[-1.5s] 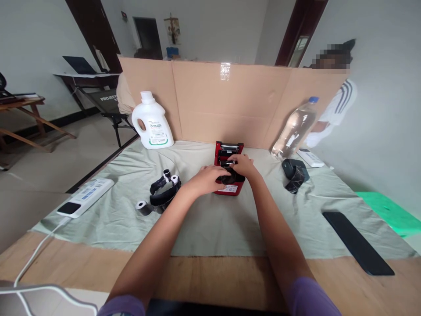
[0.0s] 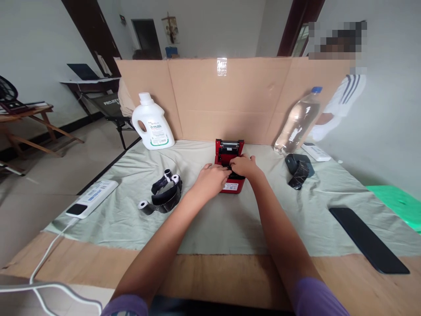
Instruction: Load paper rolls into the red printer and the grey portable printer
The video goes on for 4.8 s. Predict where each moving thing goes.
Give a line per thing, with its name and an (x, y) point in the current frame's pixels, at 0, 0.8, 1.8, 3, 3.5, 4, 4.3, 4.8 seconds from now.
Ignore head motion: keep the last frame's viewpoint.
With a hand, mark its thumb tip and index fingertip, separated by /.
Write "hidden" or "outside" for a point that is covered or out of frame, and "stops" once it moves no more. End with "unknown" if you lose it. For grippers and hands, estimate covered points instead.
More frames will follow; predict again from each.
red printer with black lid: (230, 172) (230, 173) (229, 173) (225, 170) (167, 151) (163, 153) stops
left hand: (225, 176)/(231, 175) (225, 178)/(224, 183) (218, 168)/(214, 166) (214, 166)/(218, 161) unknown
right hand: (234, 167)/(230, 169) (240, 158)/(239, 149) (239, 167)/(236, 155) (231, 186)/(236, 164) (170, 162)/(176, 141) (175, 162)/(179, 151) (269, 172)/(271, 167) (288, 166)/(311, 156)

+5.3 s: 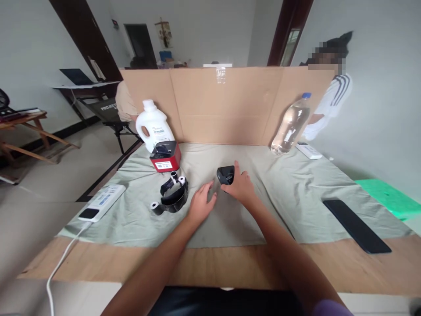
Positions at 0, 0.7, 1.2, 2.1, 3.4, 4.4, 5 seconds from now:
grey portable printer: (226, 176) (225, 184) (225, 183) (225, 182) (226, 178) stops
black paper roll with white core: hidden hidden hidden hidden (224, 178) (215, 169) (205, 175)
left hand: (215, 193)/(216, 181) (215, 195)/(216, 180) (213, 193)/(216, 180) (211, 188)/(217, 180) (218, 186)/(218, 178) (208, 178)/(209, 185) (205, 180)/(204, 170)
right hand: (222, 185)/(236, 161) (236, 183)/(245, 175) (234, 186)/(233, 179) (235, 189)/(233, 180) (232, 178)/(226, 175) (223, 169)/(218, 165) (211, 177)/(206, 172)

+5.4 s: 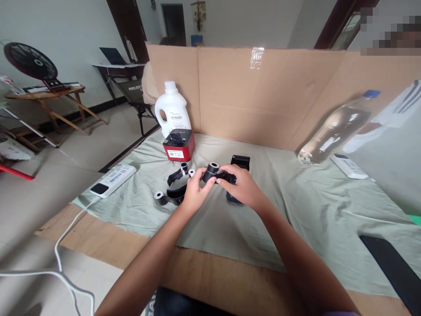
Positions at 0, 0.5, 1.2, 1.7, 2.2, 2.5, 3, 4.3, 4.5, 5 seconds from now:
black paper roll with white core: (211, 172) (214, 173) (213, 176) (213, 176) (214, 177) (209, 171) (145, 157) (159, 171) stops
black paper roll with white core: (160, 197) (160, 197) (160, 197) (160, 197) (160, 197) (160, 197) (160, 197) (160, 199) (178, 191) (238, 170)
left hand: (214, 178)/(211, 171) (216, 177)/(217, 172) (222, 181)/(216, 172) (221, 181)/(215, 169) (220, 180)/(218, 180) (212, 171)/(207, 160) (155, 153)/(146, 149) (165, 204)/(161, 199) (177, 199)/(178, 188) (232, 191)/(221, 177)
right hand: (219, 179)/(216, 172) (222, 175)/(224, 181) (224, 176)/(226, 181) (224, 177)/(228, 182) (221, 177)/(223, 182) (225, 172)/(225, 169) (208, 200)/(203, 195) (211, 201)/(206, 201) (214, 190)/(205, 188) (242, 169)/(236, 166)

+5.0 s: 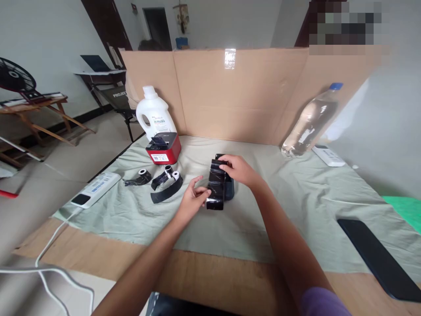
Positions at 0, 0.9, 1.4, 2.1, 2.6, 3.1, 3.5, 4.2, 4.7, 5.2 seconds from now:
grey portable printer: (227, 183) (223, 182) (223, 185) (224, 184) (224, 185) (223, 184) (221, 185) (299, 170) (302, 173) (304, 171)
black paper roll with white core: (218, 169) (221, 190) (221, 196) hidden hidden hidden hidden hidden hidden hidden
left hand: (212, 189)/(204, 177) (220, 198)/(218, 188) (220, 201)/(220, 201) (218, 180)/(215, 171) (218, 178)/(216, 169) (217, 177)/(214, 170) (217, 178)/(215, 172) (305, 160)/(297, 160) (299, 164)/(294, 161) (283, 188)/(286, 183)
right hand: (221, 166)/(216, 165) (227, 162)/(226, 156) (225, 179)/(220, 173) (224, 180)/(220, 171) (228, 179)/(223, 168) (230, 174)/(232, 163) (234, 180)/(230, 174) (327, 161)/(312, 162) (327, 165)/(318, 161) (316, 158)/(315, 152)

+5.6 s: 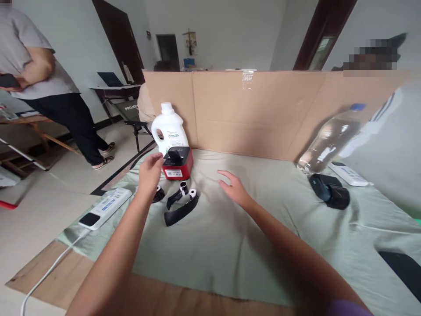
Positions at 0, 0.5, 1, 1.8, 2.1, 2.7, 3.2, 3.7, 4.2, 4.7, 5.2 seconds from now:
red printer with black lid: (178, 163) (178, 163) (199, 149) (263, 206) (260, 207) (258, 210) (259, 210) stops
left hand: (164, 160)/(165, 155) (166, 160)/(170, 161) (193, 153)/(185, 141) (257, 227)/(240, 195) unknown
right hand: (218, 182)/(215, 172) (177, 174)/(191, 156) (202, 159)/(216, 139) (269, 231)/(291, 207) (265, 230)/(286, 207) (265, 231)/(281, 207) (265, 232)/(280, 207) (267, 232)/(282, 207) (271, 235)/(281, 209) (271, 235)/(278, 210) (273, 231)/(278, 210)

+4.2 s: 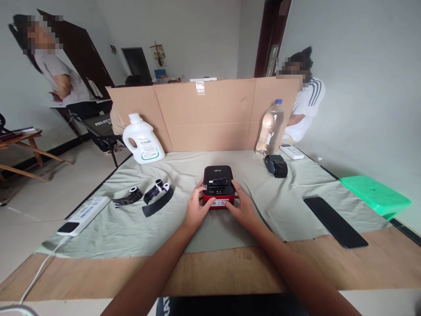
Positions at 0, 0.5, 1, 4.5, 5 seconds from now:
red printer with black lid: (218, 186) (219, 187) (219, 187) (207, 172) (207, 172)
left hand: (213, 197)/(208, 190) (211, 197)/(206, 191) (212, 195)/(204, 193) (211, 202)/(208, 183) (207, 203)/(204, 181)
right hand: (226, 201)/(231, 180) (226, 200)/(230, 182) (227, 197)/(231, 182) (142, 169)/(148, 165) (162, 186)/(169, 187)

